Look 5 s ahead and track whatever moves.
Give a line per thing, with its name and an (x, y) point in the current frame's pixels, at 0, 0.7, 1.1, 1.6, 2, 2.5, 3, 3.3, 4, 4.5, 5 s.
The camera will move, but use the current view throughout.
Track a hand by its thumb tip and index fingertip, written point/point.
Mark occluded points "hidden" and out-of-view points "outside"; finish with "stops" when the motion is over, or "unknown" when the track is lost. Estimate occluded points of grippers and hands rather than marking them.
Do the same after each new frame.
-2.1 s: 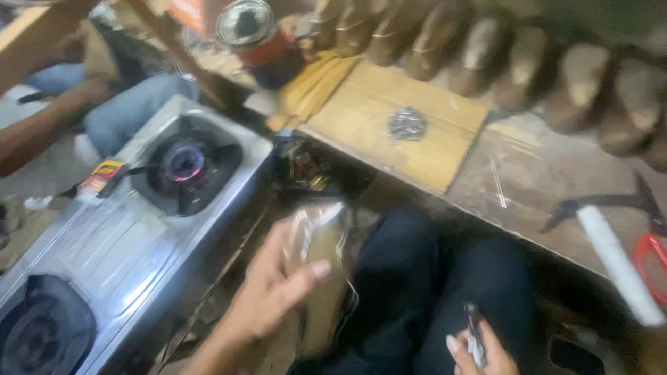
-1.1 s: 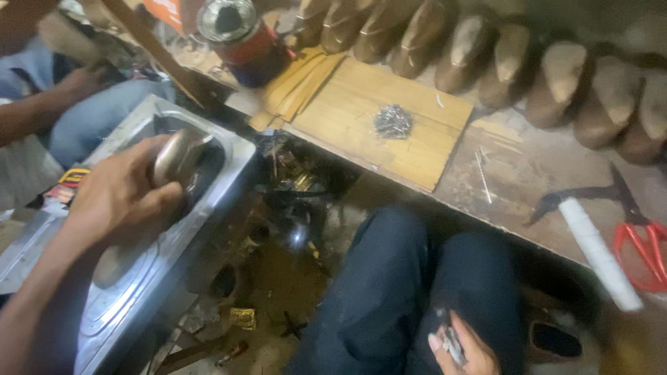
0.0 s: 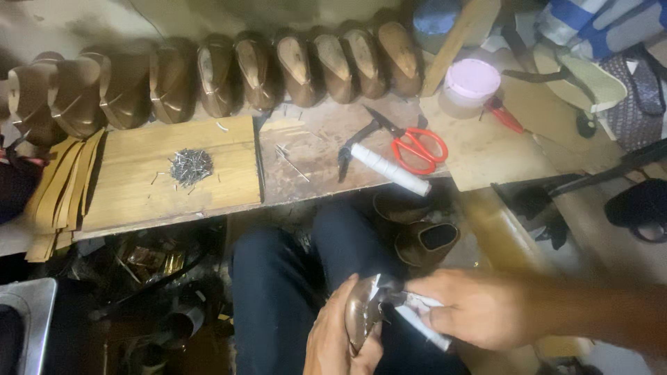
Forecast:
brown leather shoe on a last: (364, 310) (348, 300) (301, 263) (315, 272) (324, 285) (313, 278) (302, 287) (315, 294) (310, 279) (319, 289) (313, 277)
pliers with white-wrapped handles: (415, 310) (395, 291) (347, 264) (340, 288) (371, 294) (352, 275) (342, 301) (360, 319) (339, 286) (362, 302) (339, 300)
left hand: (373, 328)/(351, 277) (363, 308)/(330, 263) (290, 276)/(279, 229) (295, 267)/(305, 242) (329, 297)/(312, 252) (313, 290)/(307, 244) (281, 284)/(293, 251) (307, 310)/(304, 265) (295, 286)/(302, 244) (317, 304)/(303, 261) (297, 288)/(295, 254)
right hand: (435, 324)/(415, 313) (402, 306)/(378, 267) (361, 272)/(334, 234) (347, 296)/(333, 259) (389, 310)/(363, 291) (368, 283)/(334, 251) (341, 307)/(326, 291) (363, 327)/(350, 327) (348, 291)/(325, 255) (375, 322)/(344, 293) (342, 301)/(318, 263)

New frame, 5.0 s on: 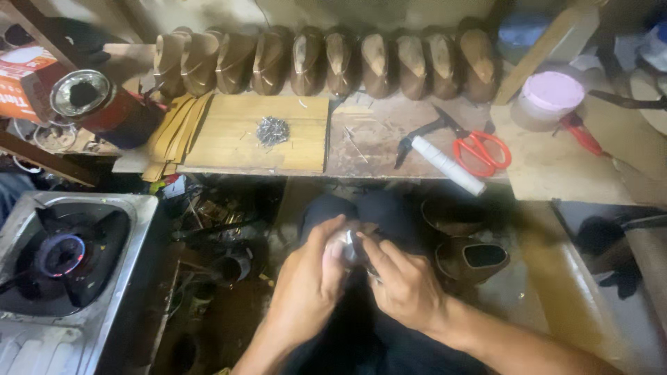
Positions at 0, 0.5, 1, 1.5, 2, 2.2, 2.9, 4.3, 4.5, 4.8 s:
brown leather shoe on a last: (351, 242) (351, 249) (354, 259) stops
pliers with white-wrapped handles: (370, 270) (368, 274) (372, 292) (382, 301) (388, 312) (395, 309) (385, 282) (377, 295) (370, 297) (380, 309)
left hand: (336, 245)/(339, 220) (333, 255)/(340, 229) (337, 265)/(339, 234) (346, 274)/(345, 247) (351, 293)/(346, 250) (356, 298)/(350, 250) (347, 283)/(349, 231) (341, 282)/(344, 247) (333, 273)/(341, 243) (339, 290)/(343, 250)
right hand: (372, 274)/(359, 231) (376, 289)/(364, 242) (383, 307)/(368, 256) (377, 315)/(367, 277) (392, 325)/(382, 324) (403, 324)/(393, 311) (392, 295)/(372, 254) (402, 309)/(376, 264) (373, 307)/(364, 265) (386, 327)/(366, 274)

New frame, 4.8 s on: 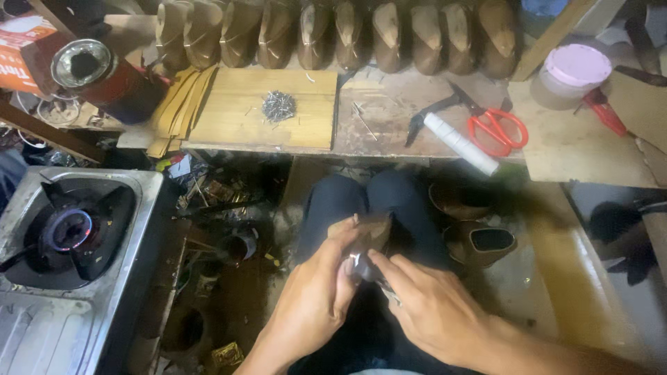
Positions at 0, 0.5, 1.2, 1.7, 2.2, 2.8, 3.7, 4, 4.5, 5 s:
brown leather shoe on a last: (363, 242) (361, 243) (360, 245) (360, 246) (361, 251) (355, 254) (348, 253) (345, 249) (346, 273) (372, 263)
pliers with white-wrapped handles: (387, 289) (374, 291) (369, 291) (373, 302) (383, 319) (374, 316) (378, 304) (351, 286) (400, 332) hidden
left hand: (346, 269)/(351, 229) (346, 268)/(350, 239) (346, 266)/(349, 239) (349, 278)/(351, 245) (349, 291)/(349, 255) (340, 293)/(343, 254) (325, 281)/(325, 257) (310, 264)/(319, 253) (329, 226)/(329, 235) (377, 199)/(377, 200)
right hand: (392, 307)/(374, 254) (375, 300)/(372, 262) (370, 298)/(369, 265) (372, 310)/(368, 274) (381, 327)/(385, 328) (370, 332)/(369, 326) (374, 320)/(385, 314) (348, 304)/(359, 298) (406, 298)/(409, 284) (432, 154)/(442, 132)

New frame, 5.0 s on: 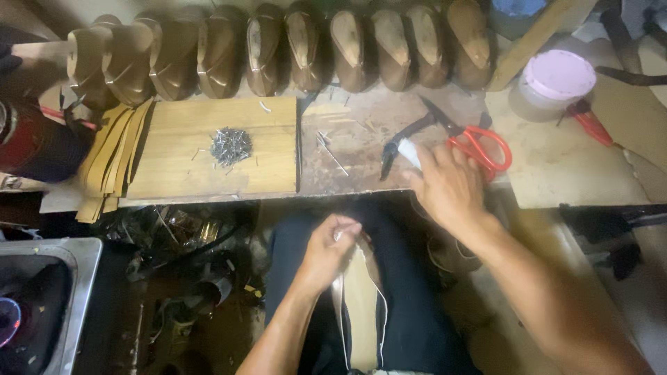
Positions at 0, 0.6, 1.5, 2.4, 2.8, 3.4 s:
hammer with white-wrapped handle: (429, 167) (415, 296) (409, 264) (412, 259) (409, 257) (461, 313)
left hand: (358, 229)/(358, 228) (359, 233)/(361, 231) (334, 214)/(363, 227) (336, 219)/(361, 230) stops
right hand: (412, 175)/(421, 150) (415, 305)/(413, 290) (414, 288)/(406, 263) (411, 277)/(404, 253) (420, 281)/(410, 257) (414, 313)/(410, 289)

